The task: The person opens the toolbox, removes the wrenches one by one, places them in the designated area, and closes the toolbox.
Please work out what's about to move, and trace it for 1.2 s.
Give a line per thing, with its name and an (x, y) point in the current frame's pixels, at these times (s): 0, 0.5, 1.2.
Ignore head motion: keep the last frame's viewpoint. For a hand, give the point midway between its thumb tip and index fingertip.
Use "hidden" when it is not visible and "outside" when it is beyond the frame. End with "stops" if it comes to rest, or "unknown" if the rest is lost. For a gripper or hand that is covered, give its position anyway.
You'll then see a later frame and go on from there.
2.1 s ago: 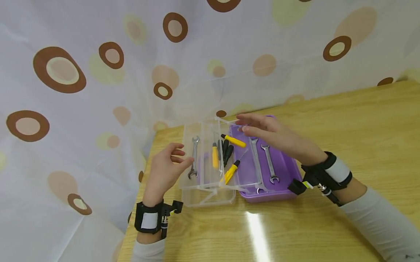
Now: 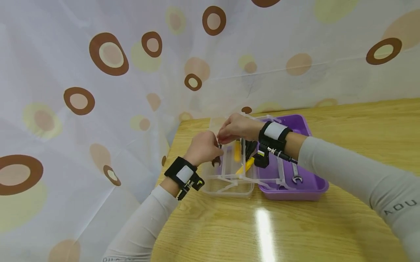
silver double open-end wrench: (217, 151) (217, 149) (214, 142)

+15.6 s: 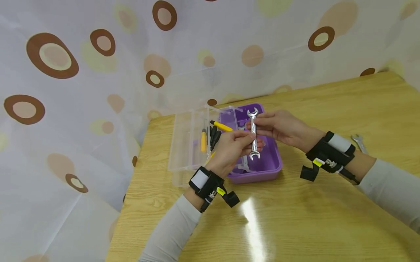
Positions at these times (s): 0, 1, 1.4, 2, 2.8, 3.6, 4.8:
silver double open-end wrench: (254, 134) (265, 137) (280, 136) (305, 138) (331, 144) (351, 156) hidden
left hand: (261, 135) (271, 138) (286, 138) (312, 143) (338, 149) (356, 160) unknown
right hand: (255, 122) (264, 123) (279, 122) (301, 124) (330, 129) (346, 141) unknown

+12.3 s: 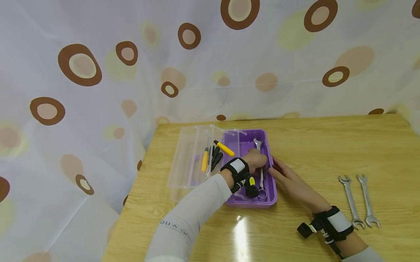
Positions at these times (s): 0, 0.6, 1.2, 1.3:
right hand: (272, 160) (272, 160) (280, 153) (281, 147)

